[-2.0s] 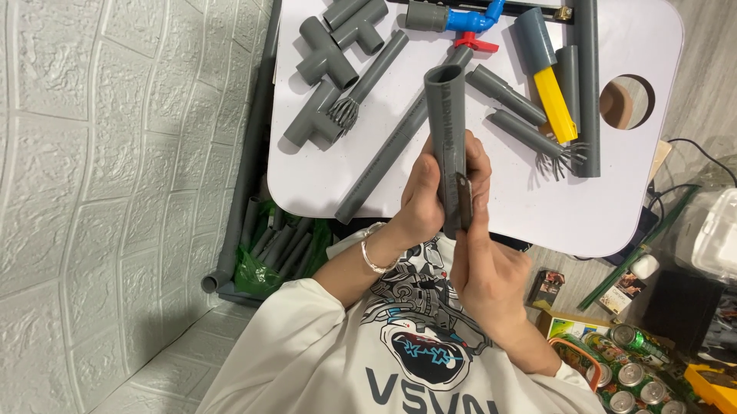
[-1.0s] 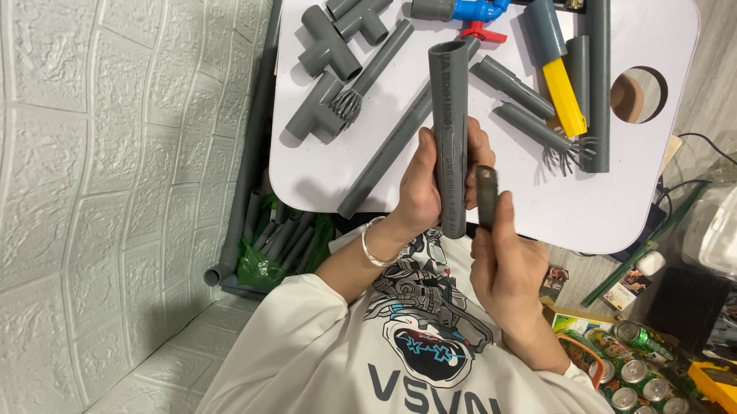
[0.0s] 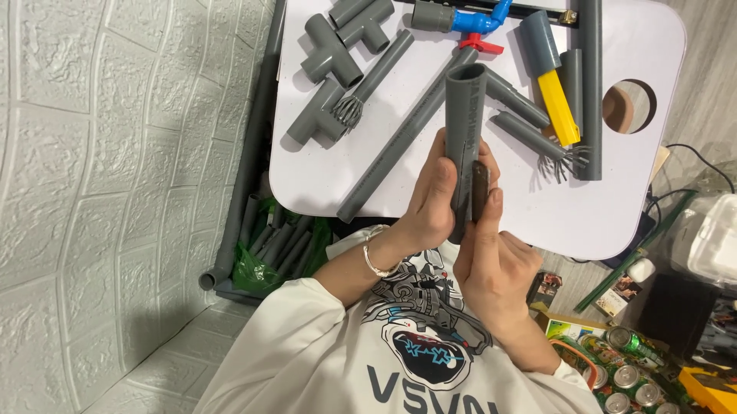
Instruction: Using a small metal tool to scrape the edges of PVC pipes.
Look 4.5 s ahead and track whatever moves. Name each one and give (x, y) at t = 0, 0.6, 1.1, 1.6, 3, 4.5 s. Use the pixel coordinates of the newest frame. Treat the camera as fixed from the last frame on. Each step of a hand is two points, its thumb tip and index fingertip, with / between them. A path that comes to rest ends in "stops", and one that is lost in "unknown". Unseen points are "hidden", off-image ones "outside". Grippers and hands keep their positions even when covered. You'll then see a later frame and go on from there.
short gray PVC pipe with printed text: (462, 147) (459, 144) (450, 137) (457, 135) (461, 140) (446, 137)
flat dark metal scraper blade: (479, 193) (477, 188) (468, 192) (473, 183) (477, 184) (463, 196)
left hand: (443, 160)/(489, 151) (442, 157)/(482, 148) (430, 151)/(475, 144) (438, 146)/(480, 141) (441, 153)/(483, 150) (421, 151)/(468, 148)
right hand: (480, 225)/(496, 188) (481, 219)/(496, 182) (478, 220)/(488, 185) (480, 216)/(491, 180) (482, 214)/(497, 179) (469, 221)/(480, 188)

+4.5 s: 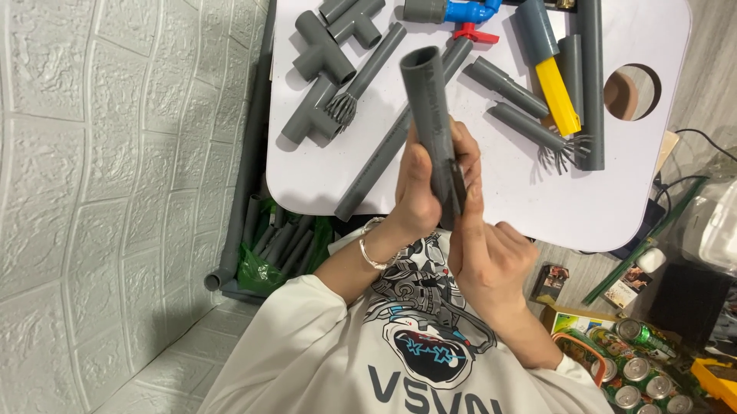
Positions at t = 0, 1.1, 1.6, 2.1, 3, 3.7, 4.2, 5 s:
flat dark metal scraper blade: (458, 191) (467, 181) (462, 189) (464, 180) (470, 191) (468, 180) (463, 187) (467, 175)
left hand: (410, 148)/(460, 142) (421, 157)/(467, 153) (416, 146)/(460, 145) (420, 144)/(461, 141) (427, 152)/(470, 148) (428, 146)/(469, 140) stops
right hand: (465, 217)/(474, 183) (479, 212)/(486, 177) (473, 209)/(481, 172) (474, 209)/(480, 174) (482, 219)/(488, 183) (478, 212)/(484, 175) (477, 215)/(481, 179) (477, 207)/(482, 172)

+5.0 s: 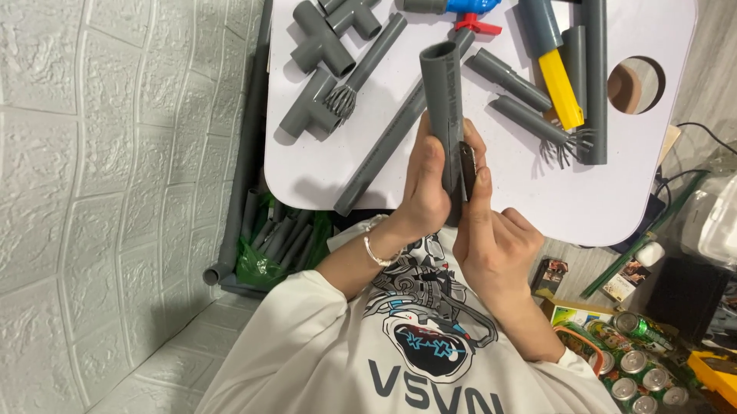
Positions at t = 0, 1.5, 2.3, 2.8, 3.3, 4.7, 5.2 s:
short gray PVC pipe with printed text: (447, 129) (450, 133) (448, 128) (448, 136) hidden (456, 135) (463, 131)
flat dark metal scraper blade: (468, 173) (471, 167) (470, 173) (466, 169) (504, 191) (494, 163) (487, 167)
left hand: (426, 140)/(467, 135) (437, 147)/(470, 148) (433, 141)/(472, 139) (425, 140)/(465, 150) outside (442, 126)/(478, 118) (454, 143)/(480, 108)
right hand: (477, 205)/(483, 169) (481, 203)/(484, 168) (481, 204)/(487, 166) (480, 204)/(481, 167) (501, 212)/(523, 174) (500, 189)/(496, 169) (498, 196)/(505, 155)

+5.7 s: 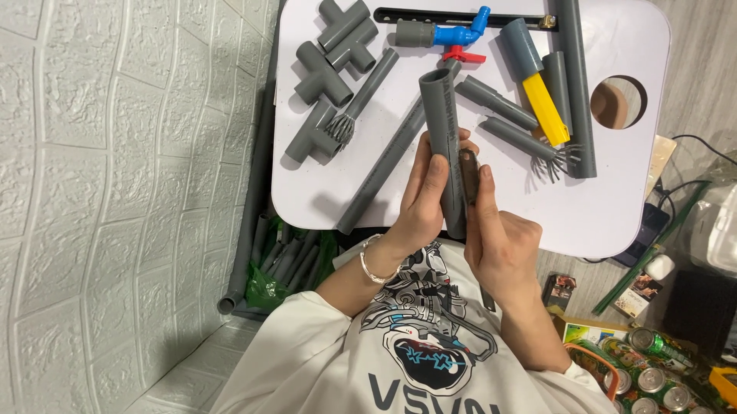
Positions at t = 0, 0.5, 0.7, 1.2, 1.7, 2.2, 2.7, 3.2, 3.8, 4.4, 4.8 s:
short gray PVC pipe with printed text: (446, 149) (449, 152) (448, 156) (448, 160) (447, 161) (447, 159) (438, 158) (435, 157) (430, 151) stops
flat dark metal scraper blade: (469, 181) (471, 185) (470, 168) (470, 171) (472, 170) (469, 172) (461, 199) (456, 196) stops
left hand: (436, 158)/(464, 135) (446, 164)/(470, 140) (466, 173)/(471, 144) (481, 181)/(471, 149) (480, 180)/(471, 152) (474, 175)/(466, 150) (418, 174)/(464, 154) (419, 170)/(462, 156) (416, 166)/(458, 156) (414, 163)/(456, 154) (410, 162)/(452, 154)
right hand: (483, 207)/(484, 168) (485, 213)/(487, 174) (484, 214)/(486, 176) (484, 217)/(487, 179) (482, 217)/(485, 178) (482, 220)/(482, 183) (476, 223)/(474, 186) (472, 224)/(471, 188) (466, 221)/(465, 186) (467, 224)/(464, 189) (465, 224)/(461, 191)

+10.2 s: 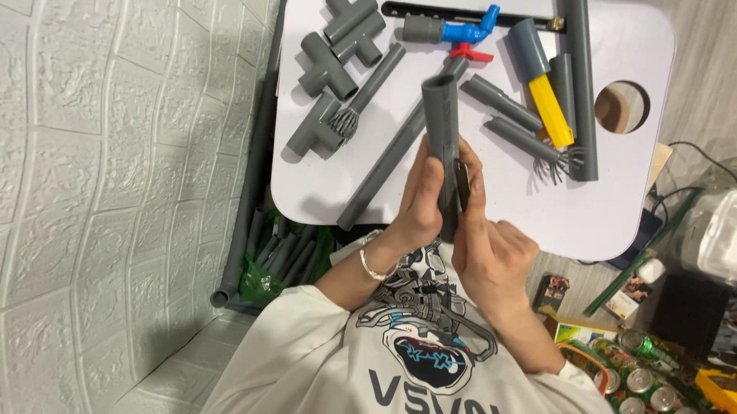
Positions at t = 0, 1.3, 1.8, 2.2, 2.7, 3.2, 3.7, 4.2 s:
short gray PVC pipe with printed text: (444, 153) (437, 156) (446, 163) (444, 159) (439, 159) (435, 155) (428, 153) (422, 150)
flat dark metal scraper blade: (462, 187) (461, 198) (469, 177) (466, 178) (462, 178) (456, 176) (452, 196) (447, 200)
left hand: (437, 164)/(474, 155) (460, 175)/(463, 158) (475, 187)/(463, 168) (472, 183)/(463, 164) (467, 183)/(459, 163) (464, 182)/(457, 160) (403, 184)/(450, 159) (392, 175)/(449, 158)
right hand: (475, 219)/(481, 182) (471, 214)/(476, 182) (474, 217)/(481, 182) (471, 220)/(476, 184) (468, 219)/(476, 185) (469, 220)/(471, 185) (461, 220)/(466, 186) (460, 222)/(461, 187)

